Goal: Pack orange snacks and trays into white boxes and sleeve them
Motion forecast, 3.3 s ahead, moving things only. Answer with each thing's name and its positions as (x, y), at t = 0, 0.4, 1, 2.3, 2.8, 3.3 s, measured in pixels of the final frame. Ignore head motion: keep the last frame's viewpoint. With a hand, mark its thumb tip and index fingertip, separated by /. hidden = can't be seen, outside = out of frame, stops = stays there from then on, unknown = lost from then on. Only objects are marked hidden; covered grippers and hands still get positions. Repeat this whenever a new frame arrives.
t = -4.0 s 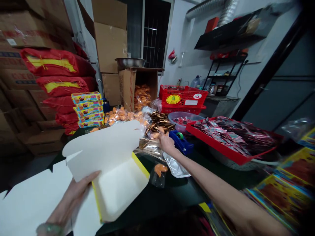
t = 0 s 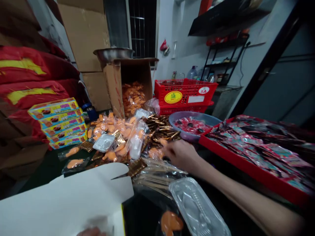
large foil tray: (198, 208) (209, 204) outside outside stops
right hand: (163, 150)/(168, 156) (193, 206)/(193, 213) outside (148, 145)/(149, 141) (137, 154)/(138, 154) (146, 141)/(145, 140)

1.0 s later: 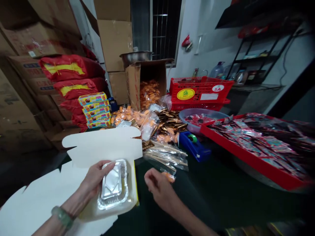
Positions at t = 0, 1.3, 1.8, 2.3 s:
large foil tray: (114, 186) (123, 173) stops
right hand: (145, 177)/(147, 182) (157, 131)/(158, 128) (147, 136)/(148, 136) (154, 122)/(154, 123)

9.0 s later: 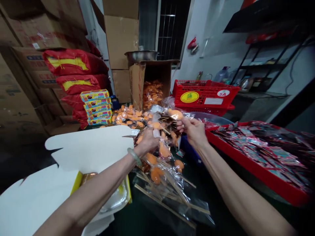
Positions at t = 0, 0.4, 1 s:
wrapped orange snack: (175, 115) (113, 176) (86, 201)
left hand: (159, 138)/(159, 131) (108, 175)/(110, 169) (79, 194)/(77, 198)
right hand: (180, 118)/(180, 123) (123, 172)/(121, 177) (157, 183)/(152, 176)

